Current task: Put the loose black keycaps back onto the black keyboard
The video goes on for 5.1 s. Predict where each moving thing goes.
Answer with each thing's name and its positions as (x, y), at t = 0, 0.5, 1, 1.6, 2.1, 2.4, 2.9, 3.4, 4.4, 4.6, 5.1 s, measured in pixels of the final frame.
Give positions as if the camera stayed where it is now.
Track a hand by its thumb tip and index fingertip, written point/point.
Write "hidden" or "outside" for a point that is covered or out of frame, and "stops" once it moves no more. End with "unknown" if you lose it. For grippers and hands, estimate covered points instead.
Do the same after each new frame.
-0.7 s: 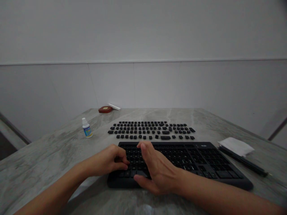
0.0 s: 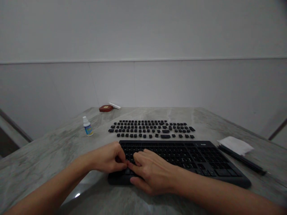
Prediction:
black keycap: (118, 136) (118, 136) (118, 136) (128, 141) (136, 157) (136, 157) (135, 162) (135, 162) stops
left hand: (125, 167)/(118, 172) (117, 135)/(118, 135) (118, 139)/(120, 137) (125, 144)/(129, 137) (132, 157)/(134, 159) (131, 155)/(133, 158) (134, 165)/(132, 167) (133, 164)/(132, 168) (132, 165)/(133, 170) (132, 165)/(132, 169) (127, 163)/(134, 168)
right hand: (132, 182)/(130, 170) (139, 169)/(133, 166) (144, 154)/(141, 159) (144, 155)/(139, 156) (139, 159)/(137, 160) (139, 158)/(137, 162) (141, 160)/(137, 162) (141, 162)/(136, 163) (142, 167)/(134, 167) stops

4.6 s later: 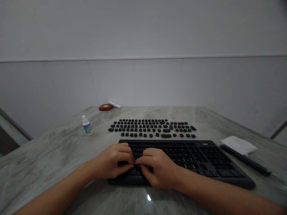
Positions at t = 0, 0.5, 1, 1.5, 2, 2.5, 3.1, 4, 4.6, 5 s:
black keyboard: (178, 161) (178, 161) (178, 161) (178, 161) (178, 161) (178, 161) (178, 161) (174, 163) (172, 163) (168, 165)
black keycap: (122, 134) (122, 134) (122, 134) (122, 134) (122, 134) (122, 134) (122, 136) (120, 137) (119, 137) (116, 136)
left hand: (133, 164)/(133, 169) (128, 163)/(134, 167) (123, 164)/(134, 172) (123, 165)/(133, 172) (128, 167)/(128, 176) (115, 136)/(121, 135) (120, 138)/(124, 138) (119, 138)/(120, 133) (119, 137)/(119, 135) (117, 136)/(116, 134)
right hand: (143, 166)/(134, 166) (143, 166)/(134, 166) (143, 169)/(133, 169) (144, 168)/(132, 162) (144, 174)/(134, 173) (146, 172)/(137, 173) (147, 166)/(139, 167) (199, 142)/(206, 140) (199, 143)/(202, 140) (196, 143)/(199, 139)

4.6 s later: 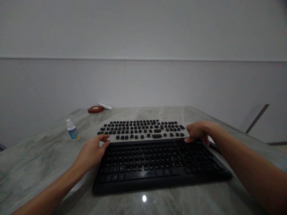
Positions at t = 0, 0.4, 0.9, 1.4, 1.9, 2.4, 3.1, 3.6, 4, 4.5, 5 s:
black keycap: (108, 141) (105, 140) (109, 141) (126, 158) (128, 162) (126, 167) (126, 167) (127, 167) (127, 167) (127, 168) (126, 170)
left hand: (108, 141)/(109, 138) (106, 140)/(106, 138) (109, 142)/(109, 139) (125, 162)/(125, 157) (128, 166)/(128, 164) (122, 171)/(118, 176) (122, 171)/(121, 178) (122, 169)/(122, 174) (123, 170)/(125, 172) (123, 171)/(124, 174) (122, 173)/(123, 180)
right hand: (187, 141)/(189, 138) (184, 141)/(187, 137) (183, 140)/(186, 136) (135, 168)/(133, 156) (131, 167)/(130, 162) (133, 166)/(131, 164) (132, 166)/(131, 166) (132, 166)/(132, 167) (133, 167)/(132, 167) (133, 167)/(132, 167) (133, 179)/(129, 176)

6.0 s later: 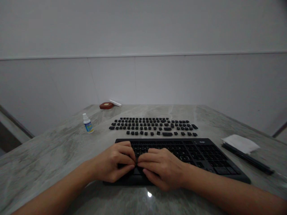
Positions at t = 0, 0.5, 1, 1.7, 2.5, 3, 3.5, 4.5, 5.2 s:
black keyboard: (173, 160) (173, 160) (173, 160) (171, 162) (160, 155) (161, 158) stops
black keycap: (136, 164) (137, 164) (129, 158) (129, 158) (129, 158) (129, 158) (129, 158) (129, 158) hidden
black keycap: (128, 133) (128, 133) (128, 133) (128, 133) (128, 133) (128, 133) (128, 132) (129, 132) (136, 149)
left hand: (134, 165)/(136, 173) (136, 165)/(134, 173) (133, 150)/(130, 159) (124, 140)/(118, 142) (117, 134)/(113, 136) (116, 136)/(111, 140) (119, 137)/(113, 140) (118, 137)/(114, 140) (134, 150)/(135, 148)
right hand: (146, 171)/(137, 168) (144, 174)/(140, 172) (145, 174)/(138, 172) (178, 132)/(185, 133) (187, 140)/(199, 144) (170, 134)/(170, 134) (128, 132)/(127, 131) (129, 133)/(128, 133) (138, 151)/(137, 148)

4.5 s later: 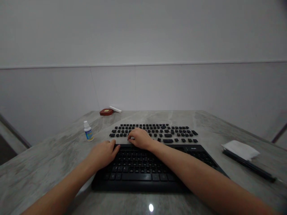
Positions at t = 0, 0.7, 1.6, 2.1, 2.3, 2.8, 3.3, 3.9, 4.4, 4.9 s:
black keycap: (130, 140) (138, 159) (132, 166) stops
left hand: (119, 146)/(115, 148) (136, 160)/(137, 158) (128, 170)/(131, 167) (127, 172)/(130, 169) (127, 172)/(128, 170) stops
right hand: (130, 141)/(129, 141) (140, 160)/(139, 158) (140, 169)/(133, 171) (140, 170)/(133, 173) (140, 170)/(133, 172) (141, 171)/(133, 172) stops

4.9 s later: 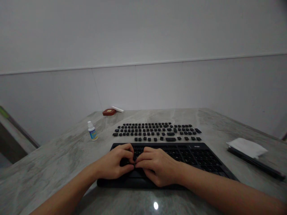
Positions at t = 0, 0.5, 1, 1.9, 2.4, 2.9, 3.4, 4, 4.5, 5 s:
black keycap: (136, 139) (136, 139) (136, 139) (136, 139) (137, 139) (136, 139) (140, 145) (140, 157) (139, 165) (141, 165)
left hand: (131, 168)/(131, 168) (132, 169)/(131, 173) (134, 168)/(129, 176) (136, 149)/(138, 140) (137, 149)/(138, 144) (138, 149)/(138, 141) (134, 157)/(140, 150) (135, 165)/(141, 166) (138, 167)/(138, 167) (137, 168)/(139, 174)
right hand: (145, 169)/(136, 171) (145, 176)/(139, 176) (141, 179)/(141, 178) (145, 158)/(145, 165) (144, 162)/(144, 168) (144, 161)/(144, 167) (148, 152)/(144, 151) (144, 160)/(141, 161) (143, 166)/(143, 169) (146, 164)/(145, 168)

